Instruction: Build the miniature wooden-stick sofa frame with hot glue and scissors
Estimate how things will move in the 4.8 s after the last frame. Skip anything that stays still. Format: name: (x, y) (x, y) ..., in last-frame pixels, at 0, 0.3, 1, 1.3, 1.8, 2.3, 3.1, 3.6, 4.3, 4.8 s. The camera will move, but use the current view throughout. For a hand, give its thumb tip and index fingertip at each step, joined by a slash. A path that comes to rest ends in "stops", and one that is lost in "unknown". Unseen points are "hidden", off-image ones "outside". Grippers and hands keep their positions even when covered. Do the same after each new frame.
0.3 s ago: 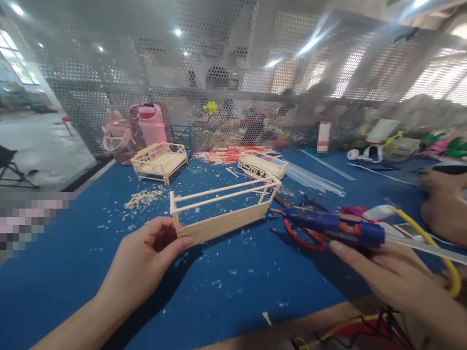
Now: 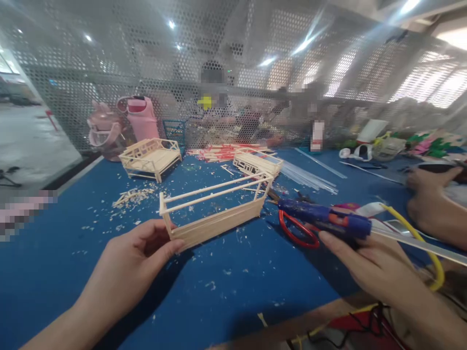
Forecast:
wooden-stick sofa frame with open back rails: (217, 212) (216, 212) (217, 212) (217, 213) (217, 213) (217, 212) (225, 210) (223, 212) (223, 213) (244, 238)
blue hot glue gun: (326, 218) (320, 212) (319, 208) (317, 206) (317, 205) (320, 203) (231, 226) (225, 223) (272, 224) (299, 220)
long translucent glue stick: (420, 243) (421, 240) (424, 230) (419, 219) (418, 220) (422, 218) (273, 220) (259, 212) (303, 228) (366, 210)
left hand: (184, 241)/(176, 236) (182, 242)/(176, 237) (184, 238)/(178, 239) (184, 238)/(178, 240) (184, 239)/(178, 240) (184, 241)/(178, 235) (184, 248)/(172, 248) (185, 251)/(170, 246) (183, 246)/(173, 224) (183, 252)/(191, 245)
right hand: (320, 231)/(310, 226) (316, 224)/(305, 218) (317, 219)/(311, 220) (316, 217)/(341, 248) (316, 216)/(315, 226) (318, 214)/(345, 244) (225, 244)/(247, 268) (221, 241)/(260, 269) (259, 243)/(279, 266) unknown

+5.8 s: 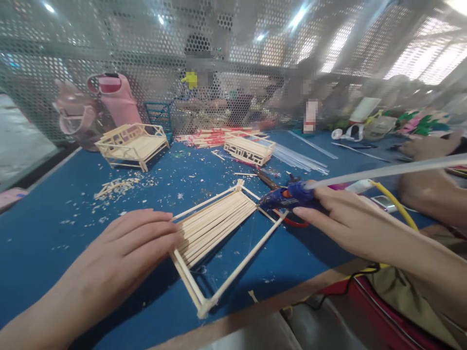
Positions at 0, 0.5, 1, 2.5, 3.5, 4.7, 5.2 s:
wooden-stick sofa frame with open back rails: (223, 237) (218, 226) (191, 188) (195, 229) stops
blue hot glue gun: (293, 197) (310, 168) (252, 132) (260, 142) stops
scissors with red and yellow handles: (285, 204) (285, 204) (285, 204) (280, 195) (244, 161) (295, 199) (295, 199)
long translucent glue stick: (390, 172) (449, 128) (197, 147) (201, 156) (214, 155) (312, 121) hidden
left hand: (155, 248)/(184, 241) (162, 240)/(177, 232) (154, 221)/(162, 208) (142, 173)/(137, 171) (212, 162)/(210, 168) (247, 118)/(223, 101) (130, 219)/(124, 241)
right hand: (295, 207)/(316, 216) (317, 171)/(331, 196) (257, 133)/(258, 130) (290, 205)/(279, 189) (237, 174)/(242, 172) (304, 148)/(297, 155) (273, 194)/(285, 209)

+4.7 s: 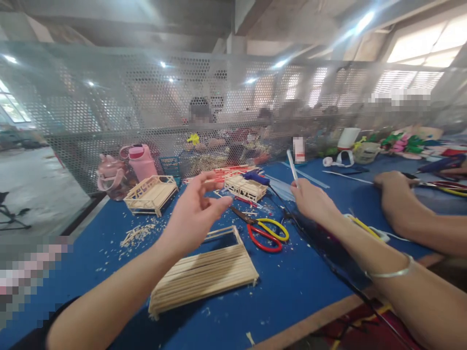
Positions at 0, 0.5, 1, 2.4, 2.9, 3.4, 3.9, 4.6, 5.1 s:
wooden-stick sofa frame with open back rails: (204, 272) (204, 272) (197, 237) (193, 243) (199, 241) (203, 247) (203, 246) (202, 259) (202, 259)
left hand: (231, 196)/(218, 179) (158, 267)/(151, 285) (163, 270)/(160, 269) (236, 241)/(234, 243) (134, 259)/(126, 245) (156, 266)/(154, 259) (157, 271)/(157, 258) (143, 258)/(137, 262) (198, 193)/(195, 189)
right hand: (289, 192)/(287, 196) (263, 239)/(277, 250) (237, 248)/(241, 248) (237, 253)/(237, 255) (237, 255)/(238, 257) (237, 257)/(241, 258) (237, 255)/(239, 257) (254, 219)/(262, 233) (242, 218)/(240, 215)

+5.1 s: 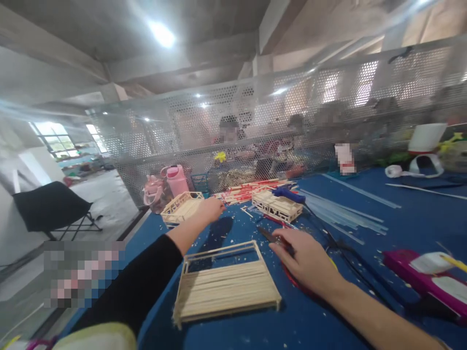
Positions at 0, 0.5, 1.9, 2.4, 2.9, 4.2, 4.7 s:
wooden-stick sofa frame with open back rails: (225, 284) (225, 284) (225, 284) (225, 284) (225, 284) (236, 282) (234, 283)
thin wooden stick: hidden hidden outside outside (255, 225) (226, 273) (224, 273)
thin wooden stick: hidden hidden outside outside (259, 212) (267, 248) (267, 248)
left hand: (225, 208)/(223, 203) (224, 202)/(222, 196) outside unknown
right hand: (271, 241)/(270, 236) (272, 242)/(267, 241) outside outside (276, 225)/(269, 229) (257, 269)/(261, 268) (255, 271)/(263, 271)

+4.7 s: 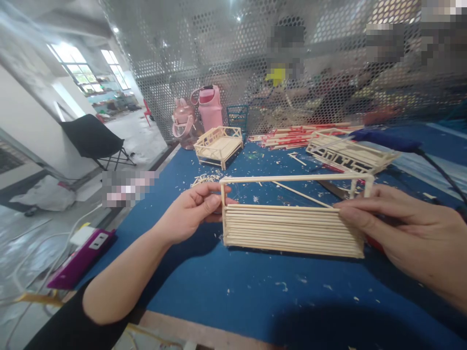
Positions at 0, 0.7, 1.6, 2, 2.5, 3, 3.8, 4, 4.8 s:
wooden-stick sofa frame with open back rails: (293, 220) (285, 211) (270, 206) (268, 210) (268, 210) (268, 210) (282, 212) (280, 214) (274, 214)
thin wooden stick: (283, 207) (283, 202) (276, 185) (282, 162) (364, 155) (311, 139) (281, 191) (273, 194) (265, 202)
left hand: (224, 197)/(228, 192) (236, 200)/(222, 190) (235, 193)/(223, 184) (220, 180)/(215, 181) (339, 209)/(334, 218) (208, 158)/(209, 167) (231, 192)/(221, 191) (210, 182)/(219, 188) (214, 184)/(221, 191)
right hand: (342, 211)/(335, 214) (448, 184)/(434, 182) (356, 187)/(354, 196) (383, 174)/(378, 184) (362, 272)/(351, 256) (349, 166)/(337, 169) (346, 193)/(337, 193) (337, 202)/(327, 203) (320, 210)/(308, 210)

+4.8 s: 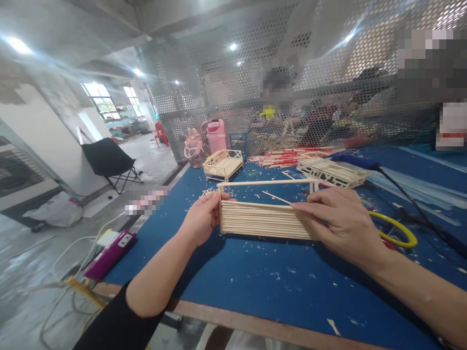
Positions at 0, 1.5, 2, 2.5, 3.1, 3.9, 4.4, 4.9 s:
wooden-stick sofa frame with open back rails: (267, 213) (268, 205) (269, 206) (248, 205) (240, 209) stops
scissors with red and yellow handles: (383, 229) (383, 229) (383, 229) (383, 229) (383, 229) (347, 215) (366, 243) (353, 256)
thin wooden stick: (261, 205) (271, 197) (272, 196) (274, 175) (335, 211) (299, 211) (292, 199) (296, 199)
left hand: (222, 192)/(227, 197) (240, 196)/(230, 194) (241, 195)/(231, 193) (226, 195)/(219, 193) (320, 209)/(322, 210) (305, 211)/(303, 229) (300, 200)/(295, 217) (306, 201)/(302, 211)
right hand: (300, 210)/(293, 211) (341, 194)/(332, 190) (320, 195)/(312, 200) (333, 178)/(326, 180) (370, 215)/(341, 220) (362, 226)/(351, 206) (365, 257)/(323, 212) (357, 274)/(310, 225)

